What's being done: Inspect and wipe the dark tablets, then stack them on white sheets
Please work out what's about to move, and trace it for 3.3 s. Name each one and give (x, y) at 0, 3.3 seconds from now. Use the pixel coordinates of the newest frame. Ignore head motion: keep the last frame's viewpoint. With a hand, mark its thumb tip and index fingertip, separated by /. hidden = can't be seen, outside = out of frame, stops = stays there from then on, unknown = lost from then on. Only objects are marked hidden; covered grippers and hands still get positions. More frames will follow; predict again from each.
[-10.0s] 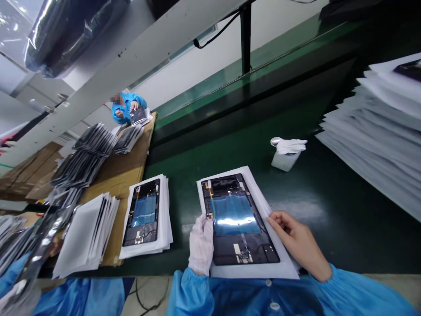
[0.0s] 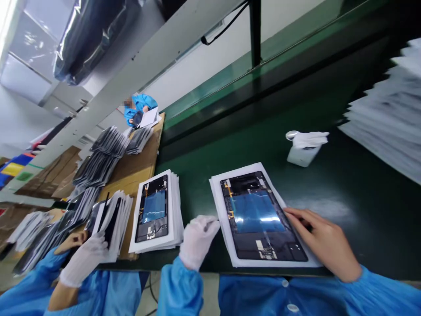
left hand: (211, 221)/(211, 220) (227, 218)/(227, 210)

